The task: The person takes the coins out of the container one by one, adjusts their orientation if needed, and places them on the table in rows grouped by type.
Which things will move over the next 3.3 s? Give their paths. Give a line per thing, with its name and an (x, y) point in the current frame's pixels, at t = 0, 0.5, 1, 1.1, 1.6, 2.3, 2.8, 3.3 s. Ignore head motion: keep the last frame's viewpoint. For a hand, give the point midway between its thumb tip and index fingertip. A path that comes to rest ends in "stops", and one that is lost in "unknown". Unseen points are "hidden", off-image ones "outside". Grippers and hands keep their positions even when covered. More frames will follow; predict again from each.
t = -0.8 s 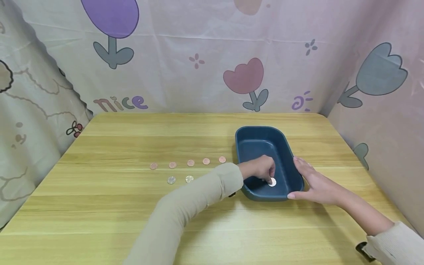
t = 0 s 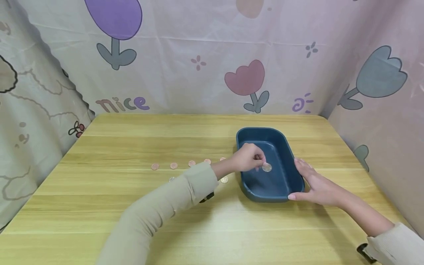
silver coin: (267, 167) (250, 156) (228, 163) (223, 164) (195, 165) (157, 167) (152, 180) hidden
left hand: (263, 167) (244, 157) (221, 164) (215, 165) (187, 165) (148, 168) (143, 184) unknown

